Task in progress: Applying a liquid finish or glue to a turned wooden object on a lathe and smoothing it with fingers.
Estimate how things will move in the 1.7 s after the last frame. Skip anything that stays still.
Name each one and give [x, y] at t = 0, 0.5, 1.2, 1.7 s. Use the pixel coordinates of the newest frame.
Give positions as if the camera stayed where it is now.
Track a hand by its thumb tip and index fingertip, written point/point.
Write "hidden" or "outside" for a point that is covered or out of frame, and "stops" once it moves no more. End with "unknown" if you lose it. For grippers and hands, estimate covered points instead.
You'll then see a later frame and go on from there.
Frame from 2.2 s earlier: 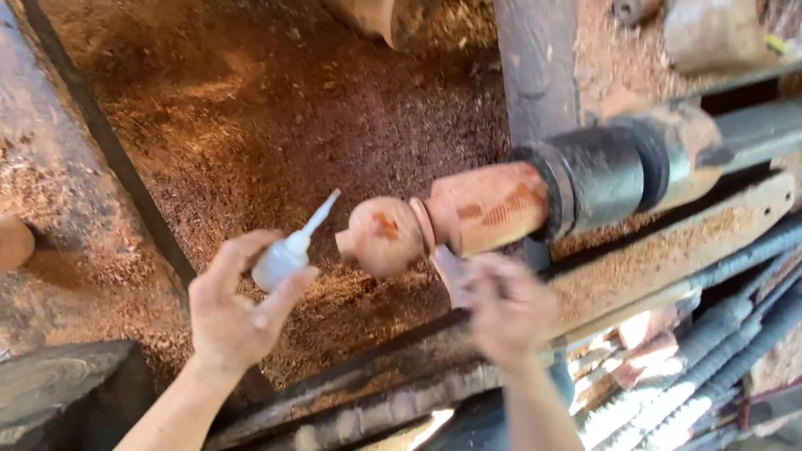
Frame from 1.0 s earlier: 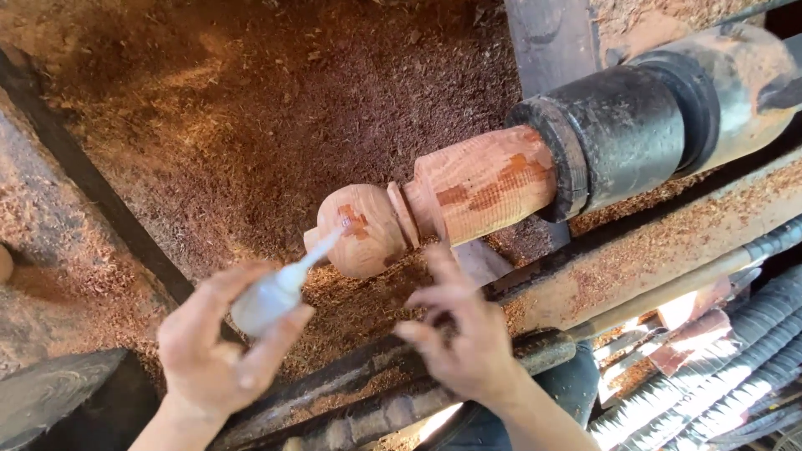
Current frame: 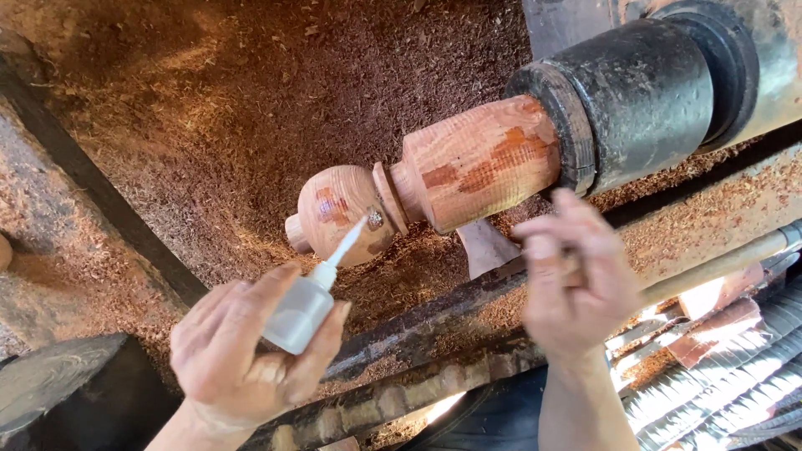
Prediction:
small white glue bottle with nozzle: [299, 312] [227, 300] [207, 304] [252, 307]
turned wooden workpiece: [429, 179] [435, 179] [439, 178] [472, 170]
black cylindrical lathe chuck: [617, 106] [599, 122] [597, 116] [623, 136]
left hand: [341, 303]/[293, 271] [258, 295]/[220, 264] [249, 305]/[196, 263] [287, 312]/[253, 275]
right hand: [548, 235]/[539, 232] [508, 38]/[556, 51] [548, 103]/[577, 68] [548, 68]/[567, 98]

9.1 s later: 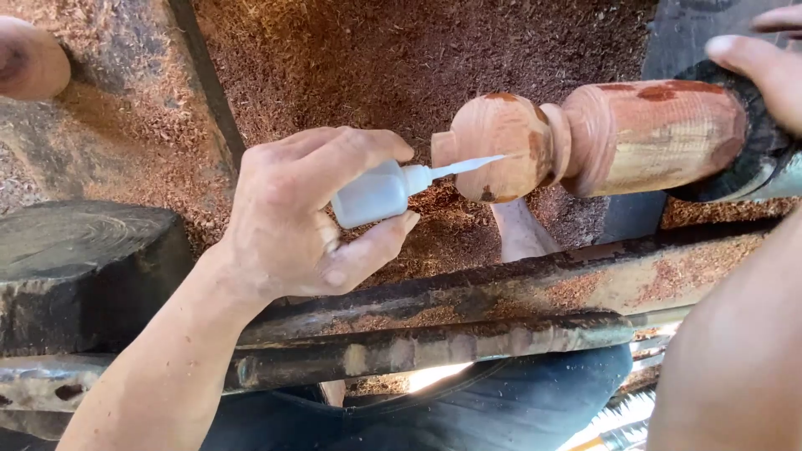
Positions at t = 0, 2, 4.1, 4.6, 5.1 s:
small white glue bottle with nozzle: [373, 194] [378, 177] [468, 204] [472, 196] [468, 191]
turned wooden workpiece: hidden [595, 134] hidden hidden [608, 118]
left hand: [405, 213]/[405, 158] [409, 199]/[412, 144] [497, 215]/[498, 170] [502, 208]/[502, 162] [501, 199]/[502, 143]

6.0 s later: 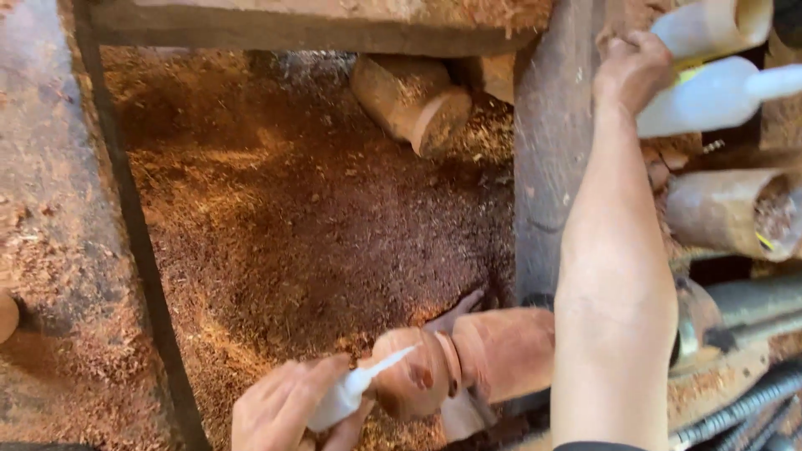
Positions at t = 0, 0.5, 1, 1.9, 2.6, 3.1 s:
small white glue bottle with nozzle: [336, 400] [337, 381] [331, 362] [347, 364] [347, 374] [358, 399]
left hand: [367, 401]/[346, 364] [356, 393]/[337, 353] [352, 373]/[333, 330] [360, 373]/[352, 334] [364, 377]/[351, 344] [378, 411]/[373, 373]
right hand: [613, 42]/[621, 35] [684, 86]/[666, 96] [458, 373]/[461, 375] [471, 354]/[474, 352] [454, 375]/[463, 360] [448, 424]/[458, 382]

